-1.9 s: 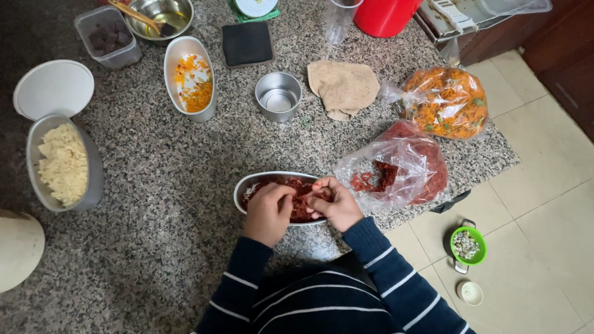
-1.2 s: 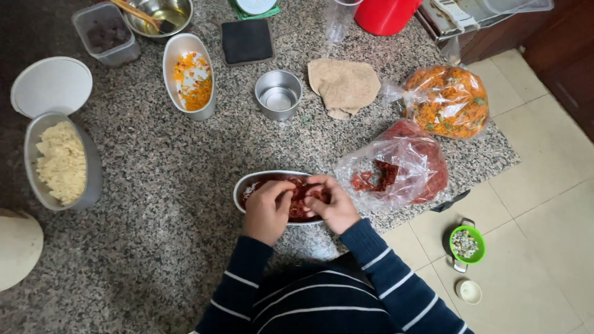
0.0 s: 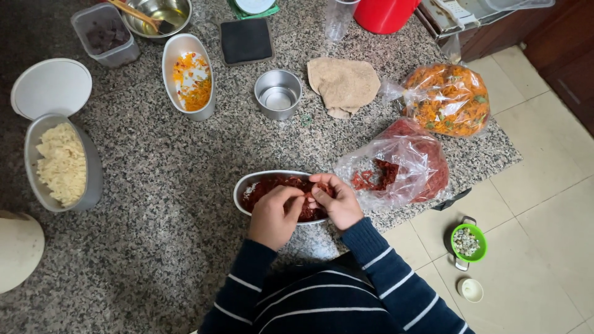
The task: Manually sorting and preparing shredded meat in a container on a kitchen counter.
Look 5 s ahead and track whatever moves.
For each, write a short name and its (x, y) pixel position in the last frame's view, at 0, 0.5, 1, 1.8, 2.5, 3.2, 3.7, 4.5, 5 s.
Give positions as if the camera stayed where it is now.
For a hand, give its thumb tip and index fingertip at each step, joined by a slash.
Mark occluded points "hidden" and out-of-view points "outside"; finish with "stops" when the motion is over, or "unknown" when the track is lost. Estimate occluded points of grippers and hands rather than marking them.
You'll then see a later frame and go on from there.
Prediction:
clump of dark red shredded meat: (314, 192) (319, 193) (302, 192) (297, 194) (299, 194) (297, 194) hidden hidden hidden
left hand: (300, 195)/(302, 193) (277, 183)/(280, 185) (291, 187)/(297, 184) (288, 189)/(292, 187) (291, 191)/(289, 200) (282, 187)/(282, 192) (285, 193)/(276, 201) (287, 190)/(288, 190) (298, 196)/(299, 194)
right hand: (313, 189)/(312, 178) (312, 198)/(307, 186) (297, 196)/(299, 194) (300, 198)/(301, 199) (303, 196)/(304, 197) (307, 193)/(311, 201) (312, 184)/(307, 197) (320, 187)/(311, 184) (303, 195)/(303, 196)

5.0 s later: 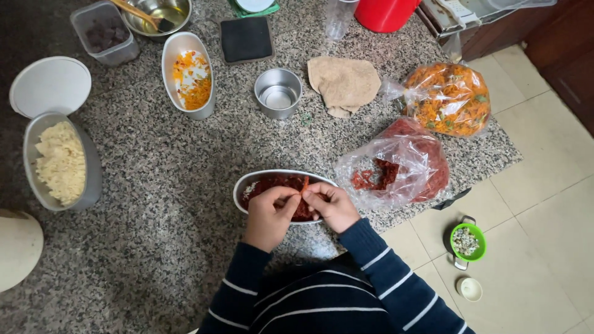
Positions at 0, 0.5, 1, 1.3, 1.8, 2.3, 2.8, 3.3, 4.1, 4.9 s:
orange-red strip of meat: (304, 187) (304, 189) (302, 189) (299, 187) (295, 194) (277, 183) (299, 189) (301, 193) (298, 193) (294, 188)
left hand: (298, 195)/(299, 193) (298, 195)/(299, 196) (295, 196)/(297, 197) (296, 198)/(293, 200) (283, 197)/(280, 197) (271, 194)/(268, 194) (290, 197)/(294, 199) (290, 191)/(292, 190) (297, 194)/(295, 194) (278, 189)/(281, 186)
right hand: (303, 194)/(303, 195) (304, 193)/(302, 205) (300, 191)/(301, 198) (296, 192)/(297, 201) (307, 203)/(307, 208) (308, 203)/(309, 208) (298, 201)/(315, 208) (302, 194)/(302, 197) (299, 199)/(298, 201) (311, 191)/(310, 193)

